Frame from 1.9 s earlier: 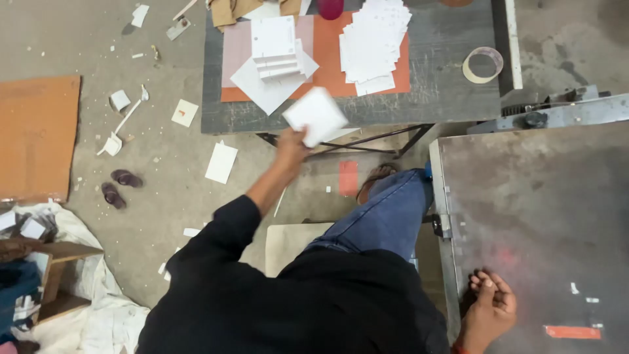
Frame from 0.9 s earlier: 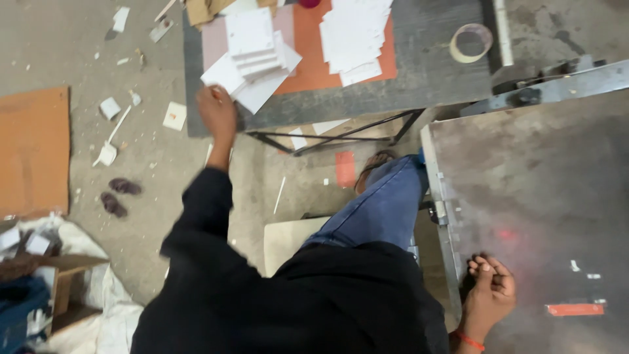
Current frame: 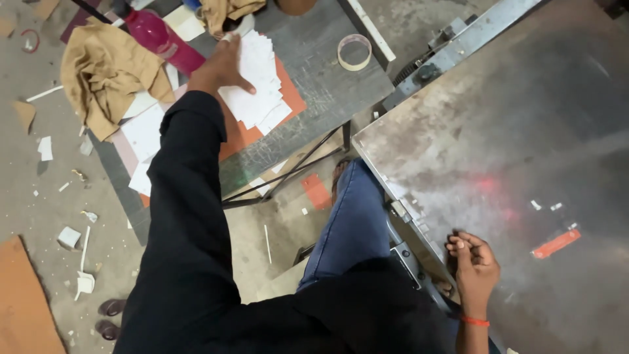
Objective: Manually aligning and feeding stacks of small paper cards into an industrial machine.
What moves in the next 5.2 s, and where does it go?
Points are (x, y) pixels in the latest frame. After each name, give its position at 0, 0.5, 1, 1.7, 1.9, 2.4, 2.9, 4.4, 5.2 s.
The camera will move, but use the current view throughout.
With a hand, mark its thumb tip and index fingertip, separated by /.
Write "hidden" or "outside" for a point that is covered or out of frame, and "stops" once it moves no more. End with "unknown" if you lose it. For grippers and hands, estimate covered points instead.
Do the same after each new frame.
white card stack: (253, 79) (251, 75) (250, 71) (254, 64) (254, 63) (268, 76) (280, 103) (537, 296) (535, 286)
left hand: (252, 94)/(236, 32) (254, 81)/(223, 28) (247, 67)/(222, 38) (244, 53)/(228, 33) (244, 52)/(226, 33) (264, 77)/(245, 56) (267, 120)/(259, 100) (523, 300)/(552, 268) (513, 292)/(526, 265)
right hand: (462, 241)/(462, 234) (465, 237)/(464, 230) (465, 234)/(465, 227) (464, 231)/(464, 223) (460, 224)/(459, 217) (294, 118)/(300, 103) (299, 119)/(303, 109) (540, 318)/(584, 307) (530, 310)/(609, 308)

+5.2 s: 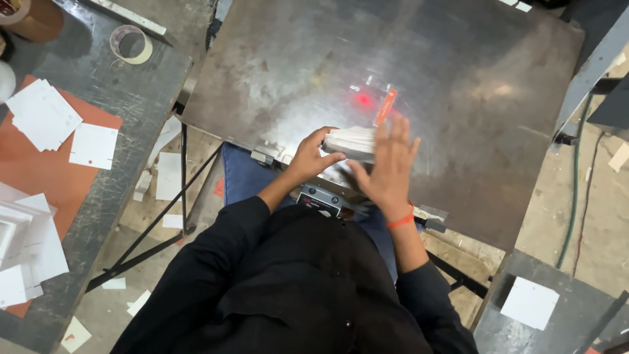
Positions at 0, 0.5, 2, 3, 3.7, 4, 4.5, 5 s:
white card stack: (352, 143) (355, 154) (359, 130) (320, 140) outside outside outside outside
left hand: (343, 158)/(340, 133) (343, 163)/(341, 134) (346, 131)/(339, 110) (316, 152)/(308, 130) outside/(2, 319) outside outside (58, 192)/(53, 187)
right hand: (347, 160)/(379, 122) (367, 168)/(401, 129) (376, 142)/(381, 127) (340, 151)/(343, 146) (280, 158)/(276, 153) (279, 156)/(276, 153) (276, 155)/(273, 152) (283, 161)/(280, 157)

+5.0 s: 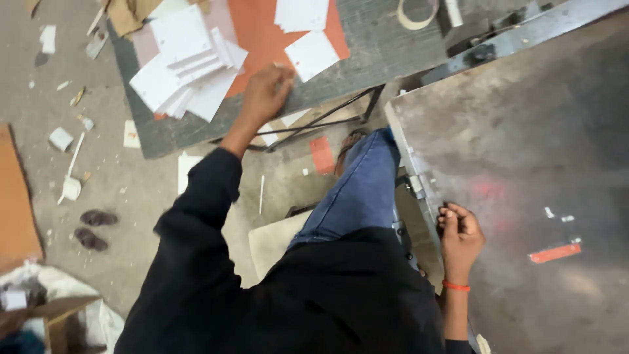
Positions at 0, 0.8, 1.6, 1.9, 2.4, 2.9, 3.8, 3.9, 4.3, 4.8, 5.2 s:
thin white card stack: (302, 13) (312, 7) (310, 3) (316, 2) (313, 2) (445, 161) (514, 237) (518, 238) (514, 230) (510, 232) (460, 211)
left hand: (286, 79)/(287, 72) (321, 11)/(292, 6) (314, 4)/outside (315, 2)/outside (305, 4)/(302, 5) (428, 164)/(434, 152) (500, 226)/(525, 191) (499, 225)/(532, 208) (493, 224)/(523, 207) (482, 220)/(498, 210) (437, 204)/(437, 200)
right hand: (451, 211)/(450, 205) (455, 214)/(454, 206) (458, 212)/(457, 204) (461, 213)/(459, 205) (459, 209)/(458, 203) (484, 224)/(513, 207) (518, 247)/(577, 247) (520, 250)/(562, 239) (515, 244)/(540, 228) (507, 245)/(514, 247) (458, 229)/(463, 222)

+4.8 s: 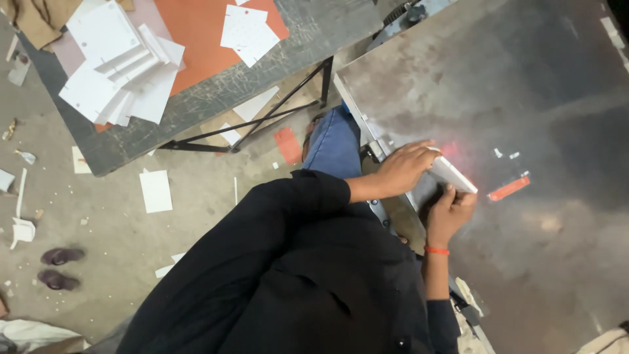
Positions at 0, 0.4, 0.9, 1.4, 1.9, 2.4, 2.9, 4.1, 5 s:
thin white card stack: (452, 174) (407, 163) (190, 124) (55, 92) (63, 91) stops
few white punched cards: (243, 27) (243, 27) (243, 27) (243, 27) (243, 27) (216, 46) (214, 61) (220, 66) (253, 60)
left hand: (426, 167)/(438, 155) (385, 161)/(385, 157) (182, 139)/(190, 142) (44, 106)/(52, 109) (204, 108)/(204, 101) (226, 68)/(211, 30) (220, 68)/(206, 40) (199, 51)/(220, 43) (268, 83)/(237, 44)
right hand: (451, 187)/(457, 187) (407, 180)/(411, 173) (380, 158)/(379, 150) (379, 155)/(379, 147) (378, 161)/(377, 153) (388, 164)/(386, 156) (390, 163)/(388, 154) (391, 164)/(390, 156) (394, 168)/(393, 160)

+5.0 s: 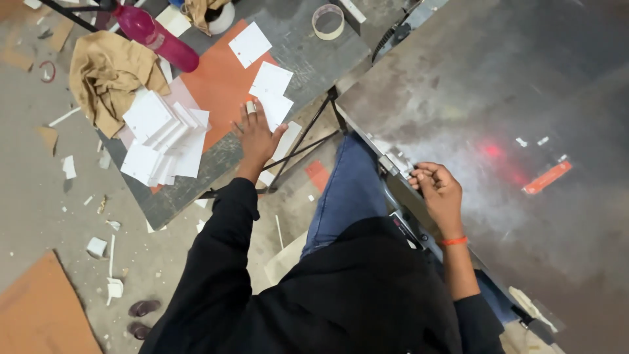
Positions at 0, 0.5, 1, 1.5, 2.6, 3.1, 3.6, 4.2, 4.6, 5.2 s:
few white punched cards: (273, 109) (272, 88) (294, 110) hidden hidden hidden hidden (297, 132) stops
thick block of white cards: hidden hidden outside outside outside outside outside (576, 283) (498, 245) (544, 256)
green rubber band: hidden hidden hidden hidden hidden hidden hidden (598, 310) (500, 252) (551, 274)
left hand: (287, 125)/(255, 101) (282, 97)/(248, 80) (297, 115)/(283, 104) (506, 328)/(518, 335) (444, 277)/(428, 255) (443, 274)/(430, 253) (443, 274)/(415, 254) (522, 301)/(534, 260) (483, 253)/(472, 227) (519, 257)/(515, 236)
right hand: (421, 173)/(418, 165) (422, 189)/(419, 182) (512, 295)/(514, 286) outside unknown

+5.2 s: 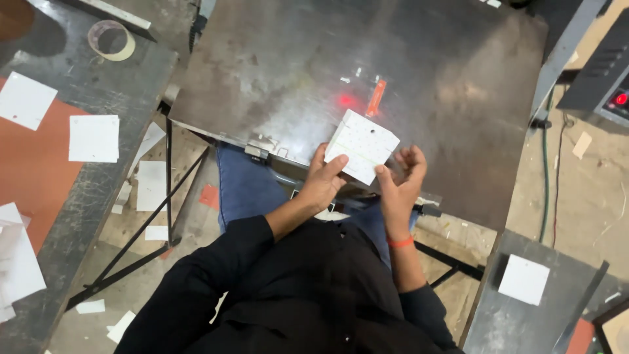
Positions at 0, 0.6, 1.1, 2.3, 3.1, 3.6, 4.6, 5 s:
thick block of white cards: (361, 147) (374, 151) (375, 137) stops
small white card stack: (524, 279) (524, 279) (524, 279) (524, 279) (532, 239) (528, 243) stops
green rubber band: (358, 154) (374, 150) (391, 134) (492, 207) (532, 341) stops
left hand: (346, 157)/(341, 144) (359, 179)/(355, 117) (373, 155)/(350, 129) (364, 150)/(353, 125) (367, 150)/(353, 124) stops
right hand: (379, 164)/(403, 150) (375, 176)/(387, 135) (386, 159)/(388, 156) (470, 206)/(476, 203) (490, 243)/(553, 247) (495, 245)/(553, 249) (498, 247)/(534, 257) (501, 245)/(537, 238)

